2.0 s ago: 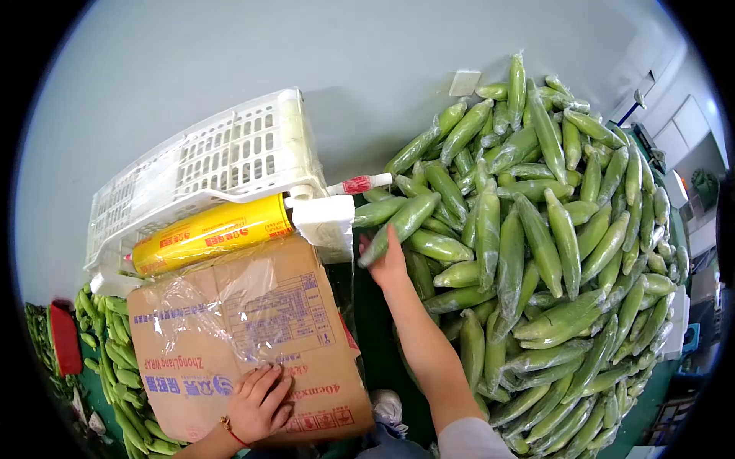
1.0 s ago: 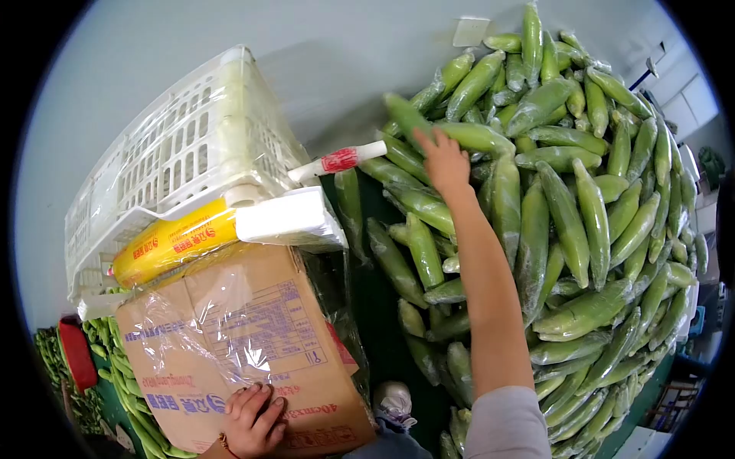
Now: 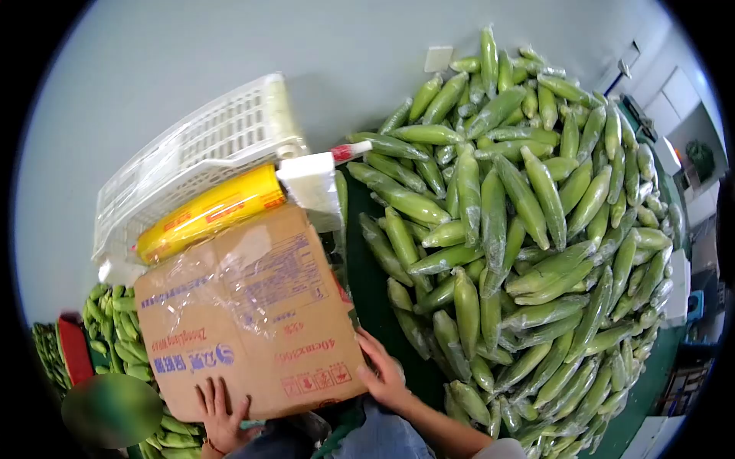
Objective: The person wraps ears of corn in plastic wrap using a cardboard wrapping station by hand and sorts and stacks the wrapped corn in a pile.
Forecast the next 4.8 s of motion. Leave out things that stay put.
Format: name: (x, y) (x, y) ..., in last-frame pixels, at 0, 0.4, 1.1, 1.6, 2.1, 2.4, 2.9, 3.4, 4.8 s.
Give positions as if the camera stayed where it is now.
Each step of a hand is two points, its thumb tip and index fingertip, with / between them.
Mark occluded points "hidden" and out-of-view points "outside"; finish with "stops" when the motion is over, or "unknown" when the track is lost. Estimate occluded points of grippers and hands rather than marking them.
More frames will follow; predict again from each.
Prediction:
cardboard wrapping station: (247, 316) (219, 298) (233, 290) stops
left hand: (258, 427)/(242, 397) (214, 390)/(206, 364) outside (193, 452)/(173, 422) (266, 458)/(258, 450) (268, 444)/(265, 440) (253, 446)/(255, 447) (161, 303)/(157, 293) (151, 443)/(145, 442)
right hand: (354, 366)/(357, 335) (321, 318)/(322, 294) (399, 398)/(399, 394) (290, 409)/(289, 404) (373, 426)/(372, 417) (406, 402)/(407, 395) (397, 398)/(399, 389) (248, 275)/(247, 267) (309, 337)/(321, 327)

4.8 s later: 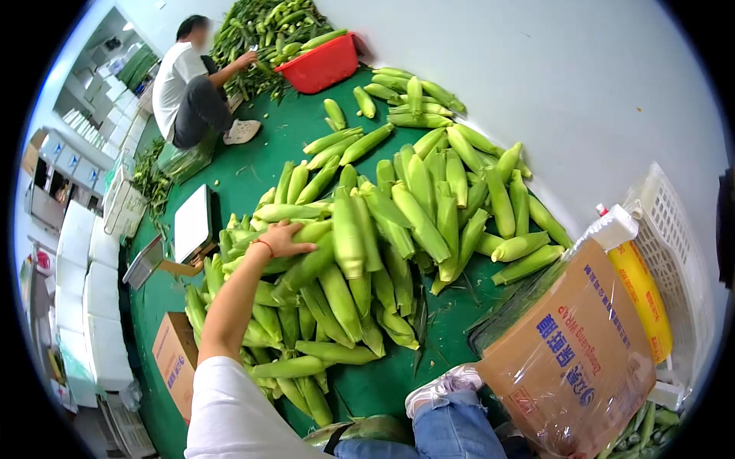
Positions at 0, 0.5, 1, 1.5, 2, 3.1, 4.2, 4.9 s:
ear of corn: hidden hidden hidden hidden hidden (408, 234) (554, 394) (590, 401)
left hand: (313, 251)/(298, 226) (341, 300)/(322, 285) (301, 192)/(299, 189) (318, 213)/(308, 212) (327, 237)/(312, 229) (403, 192)/(401, 186) (498, 422)/(529, 397) (540, 400)/(548, 390)
right hand: outside/(569, 456) (571, 458)/(568, 457) outside/(571, 458) (574, 457)/outside (574, 457)/outside (569, 458)/outside outside (598, 414)/(608, 409)

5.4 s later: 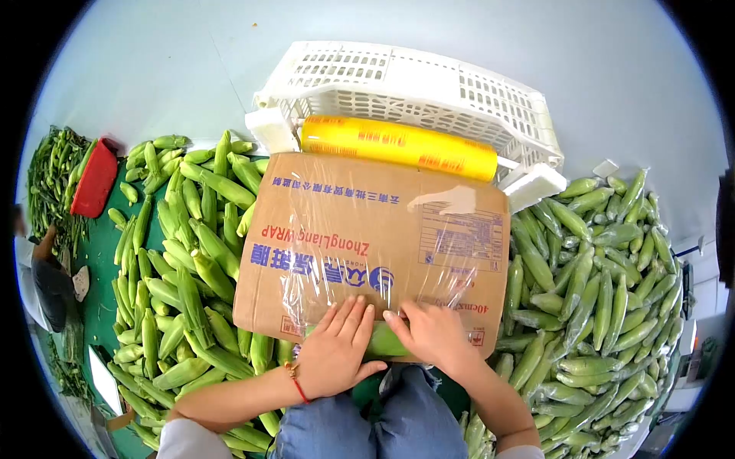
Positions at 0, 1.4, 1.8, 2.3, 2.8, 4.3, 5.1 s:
ear of corn: (373, 339) (394, 330) (450, 343) hidden hidden hidden hidden
ear of corn: hidden hidden hidden hidden hidden (406, 314) (379, 288)
left hand: (384, 350)/(373, 301) (316, 268)/(326, 280) (391, 342)/(396, 338) (369, 229)/(373, 190) (351, 207)/(343, 164) (362, 333)/(387, 300) (367, 270)/(362, 260)
right hand: (397, 314)/(411, 306) (417, 360)/(423, 327) (513, 308)/(518, 279) (548, 251)/(537, 236) (447, 224)/(451, 203) (456, 348)/(455, 345) (402, 276)/(414, 277)

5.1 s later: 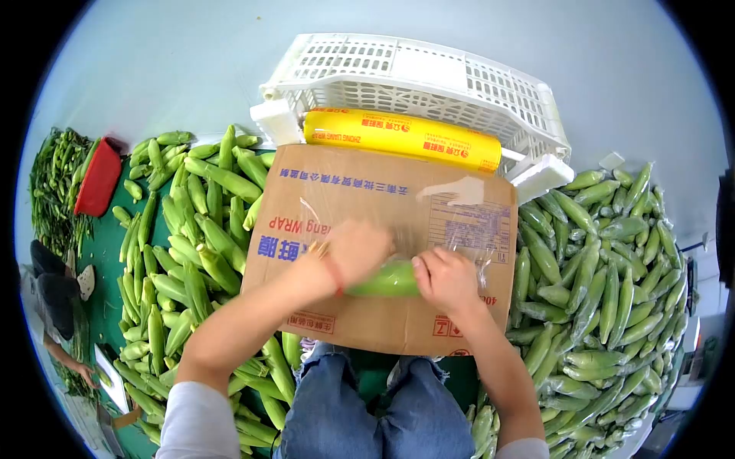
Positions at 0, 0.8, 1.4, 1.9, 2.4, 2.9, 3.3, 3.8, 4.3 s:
ear of corn: (388, 279) (380, 378) (373, 291) (439, 335) (583, 244) hidden hidden hidden hidden
ear of corn: hidden hidden hidden hidden hidden (186, 292) (196, 287) (407, 299) (379, 278)
left hand: (377, 261)/(370, 251) (381, 207)/(387, 173) (347, 221)/(343, 216) (384, 368)/(396, 325) (376, 278)/(384, 244) (275, 301)/(276, 295) (212, 304)/(184, 289) (361, 320)/(391, 291) (314, 308)/(310, 287)
right hand: (412, 267)/(423, 267) (411, 400)/(402, 359) (399, 333)/(381, 314) (547, 275)/(549, 254) (569, 254)/(563, 244) (487, 312)/(484, 314) (473, 342)/(472, 344) (475, 354)/(477, 352) (407, 281)/(427, 263)

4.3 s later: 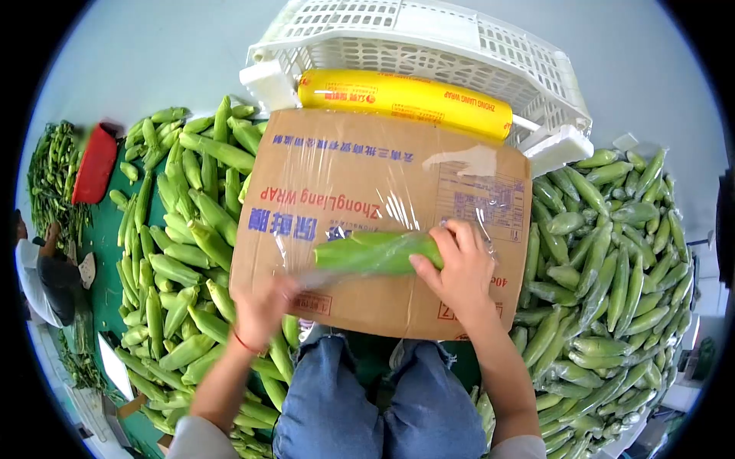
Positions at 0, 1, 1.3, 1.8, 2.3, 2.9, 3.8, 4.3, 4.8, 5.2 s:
ear of corn: (381, 254) (371, 248) (434, 306) (385, 277) (515, 288) hidden hidden hidden hidden hidden
ear of corn: hidden hidden hidden hidden hidden hidden (226, 290) (389, 277) (371, 255) (387, 306)
left hand: (308, 287)/(304, 264) (393, 190)/(401, 147) (419, 235)/(435, 188) (316, 205)/(331, 204) (421, 347)/(427, 289) (346, 194)/(348, 167) (238, 304)/(208, 290) (400, 302)/(441, 278) (302, 242)/(301, 233) (396, 322)/(382, 263)
right hand: (413, 257)/(435, 237) (394, 275)/(405, 235) (444, 342)/(431, 314) (417, 320)/(414, 287) (594, 265)/(575, 255) (485, 231)/(491, 206) (468, 328)/(473, 326) (494, 342)/(495, 338) (406, 258)/(423, 241) (411, 269)/(427, 272)

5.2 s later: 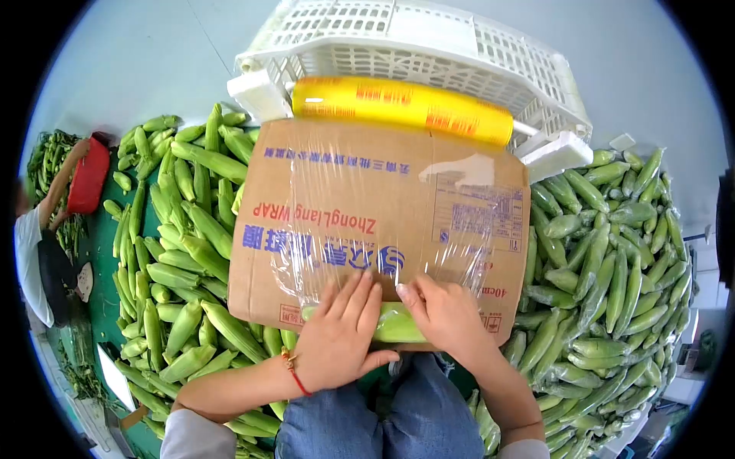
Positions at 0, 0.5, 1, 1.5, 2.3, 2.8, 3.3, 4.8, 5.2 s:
ear of corn: (385, 322) (354, 259) (403, 311) (431, 330) hidden hidden hidden hidden hidden
ear of corn: hidden hidden hidden hidden hidden hidden hidden (421, 304) (380, 278)
left hand: (394, 338)/(379, 280) (375, 192)/(385, 157) (382, 256)/(392, 199) (335, 299)/(362, 319) (343, 239)/(344, 205) (281, 353)/(280, 350) (185, 272)/(180, 274) (397, 317)/(422, 281) (322, 230)/(322, 223)
right hand: (409, 285)/(425, 287) (381, 281)/(392, 247) (427, 292)/(377, 340) (513, 305)/(493, 265) (516, 244)/(528, 220) (490, 325)/(492, 328) (473, 337)/(476, 332) (462, 330)/(473, 304) (416, 287)/(437, 259)

